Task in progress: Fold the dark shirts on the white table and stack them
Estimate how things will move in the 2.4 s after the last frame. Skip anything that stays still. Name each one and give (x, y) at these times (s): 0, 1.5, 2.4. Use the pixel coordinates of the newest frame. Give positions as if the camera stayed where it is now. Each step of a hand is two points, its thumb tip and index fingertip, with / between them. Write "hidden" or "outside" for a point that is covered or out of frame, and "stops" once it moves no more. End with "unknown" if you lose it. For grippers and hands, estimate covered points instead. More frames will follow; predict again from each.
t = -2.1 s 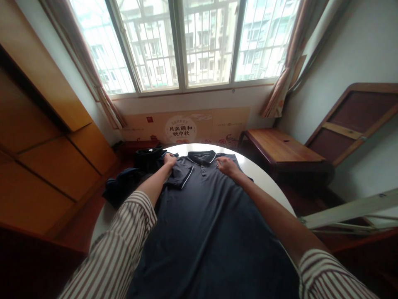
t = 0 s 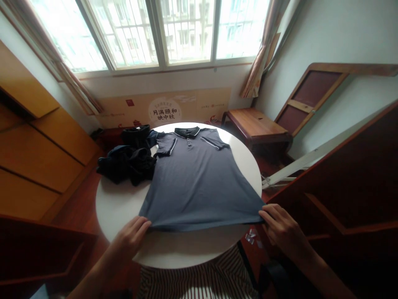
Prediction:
left hand: (140, 229)/(152, 226) (130, 239)/(127, 247) (160, 140)/(156, 137)
right hand: (272, 220)/(256, 215) (266, 214)/(258, 209) (133, 251)/(139, 242)

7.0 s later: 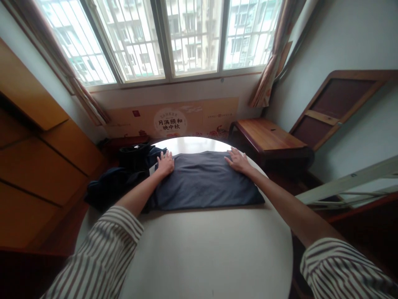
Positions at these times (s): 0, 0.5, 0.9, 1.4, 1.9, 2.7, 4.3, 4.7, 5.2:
dark gray polo shirt: (204, 180) (201, 179) (205, 174) (213, 218) (205, 204) hidden (228, 194) (237, 197) (241, 202)
left hand: (176, 160)/(174, 155) (159, 205)/(170, 201) (152, 196)/(164, 191) (139, 163)/(144, 161) (190, 175)/(192, 169) unknown
right hand: (224, 158)/(226, 152) (258, 201)/(245, 198) (269, 186)/(257, 181) (301, 134)/(284, 132) (214, 174)/(210, 167) (193, 216)/(192, 210) (264, 207)/(255, 203) (283, 211)/(275, 208) (284, 211)/(280, 207)

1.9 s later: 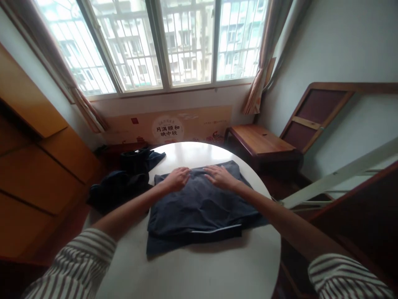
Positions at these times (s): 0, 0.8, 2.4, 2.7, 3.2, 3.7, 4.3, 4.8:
dark gray polo shirt: (202, 203) hidden (222, 192) (231, 195) (234, 199) (230, 193) (230, 193) (234, 192)
right hand: (209, 174)/(206, 168) (190, 211)/(190, 206) (252, 199)/(245, 197) (270, 203)/(263, 202) (271, 204)/(268, 202) (220, 191)/(212, 185) (211, 198)/(210, 191) (217, 220)/(219, 219)

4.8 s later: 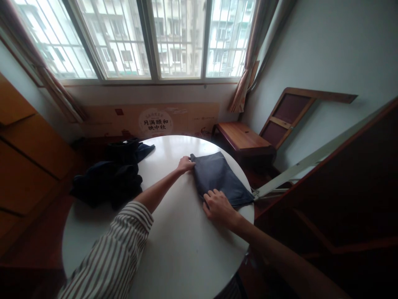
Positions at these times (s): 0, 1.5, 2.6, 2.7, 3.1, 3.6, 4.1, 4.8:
dark gray polo shirt: (219, 179) (173, 174) (172, 173) (172, 173) (172, 173) (175, 177) (176, 178) (172, 185)
right hand: (203, 203)/(205, 203) (200, 177)/(204, 182) (170, 158)/(172, 153) (170, 156)/(172, 152) (182, 155)/(185, 151) (186, 173)/(190, 166) (187, 164)/(189, 154) (190, 157)/(194, 140)

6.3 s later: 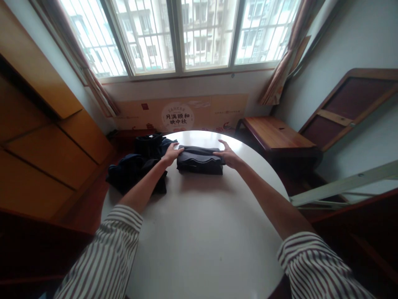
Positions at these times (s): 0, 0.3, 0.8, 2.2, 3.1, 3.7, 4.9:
dark gray polo shirt: (200, 160) (200, 160) (200, 160) (201, 200) (202, 200) (201, 200) (206, 194)
left hand: (185, 150)/(180, 145) (185, 153)/(182, 148) (190, 152)/(187, 151) (194, 190)/(196, 183) (184, 227)/(178, 230) (198, 223)/(195, 212) (188, 178)/(188, 173)
right hand: (213, 154)/(218, 141) (211, 159)/(215, 147) (209, 156)/(212, 152) (201, 192)/(195, 182) (232, 209)/(231, 196) (215, 200)/(208, 193) (218, 179)/(219, 170)

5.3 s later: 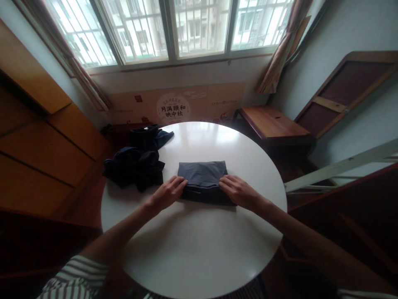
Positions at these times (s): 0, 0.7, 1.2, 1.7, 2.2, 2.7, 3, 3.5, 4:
left hand: (180, 187)/(188, 183) (194, 194)/(200, 192) (223, 193)/(226, 190) (214, 182)/(218, 176) (192, 200)/(192, 179) (184, 157)/(182, 163) (184, 162)/(182, 167) (197, 195)/(202, 180) (187, 179)/(194, 173)
right hand: (223, 188)/(217, 189) (230, 194)/(225, 193) (229, 181)/(226, 177) (218, 173)/(215, 168) (220, 179)/(220, 167) (216, 161)/(220, 165) (220, 162)/(225, 167) (210, 168)/(212, 166) (227, 186)/(230, 186)

